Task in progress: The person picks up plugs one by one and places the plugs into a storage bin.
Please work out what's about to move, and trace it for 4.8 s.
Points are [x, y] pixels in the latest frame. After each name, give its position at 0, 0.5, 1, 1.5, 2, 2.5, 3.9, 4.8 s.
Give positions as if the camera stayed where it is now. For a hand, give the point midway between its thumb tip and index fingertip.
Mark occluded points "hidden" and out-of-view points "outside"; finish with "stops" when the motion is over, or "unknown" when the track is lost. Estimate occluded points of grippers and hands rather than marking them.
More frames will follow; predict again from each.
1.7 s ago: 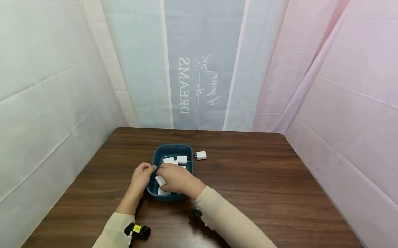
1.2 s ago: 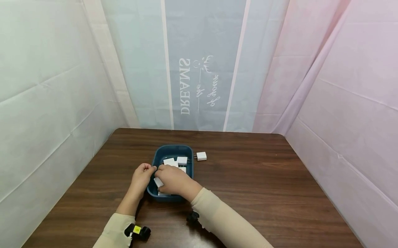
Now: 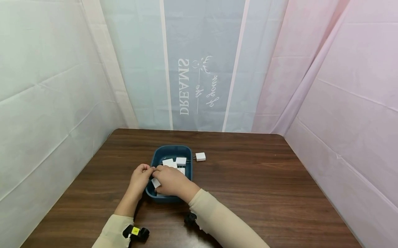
right hand: [155, 185] [156, 183] [163, 176] [173, 166] [185, 157] [196, 154] [200, 156] [201, 158]

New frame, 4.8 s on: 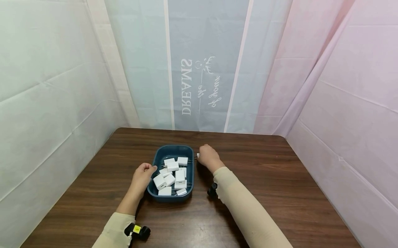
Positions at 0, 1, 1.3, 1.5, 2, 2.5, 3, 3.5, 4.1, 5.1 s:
white charger plug: [199, 156] [200, 153] [199, 150] [198, 148] [193, 147] [187, 149] [182, 152] [180, 154] [179, 155] [177, 157]
right hand: [202, 158] [203, 156] [202, 152] [202, 151] [195, 150] [189, 151] [184, 154] [182, 157] [181, 157] [179, 158]

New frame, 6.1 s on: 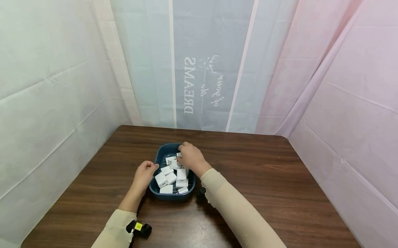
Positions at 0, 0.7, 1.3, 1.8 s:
right hand: [180, 155] [184, 152] [191, 160] [197, 165]

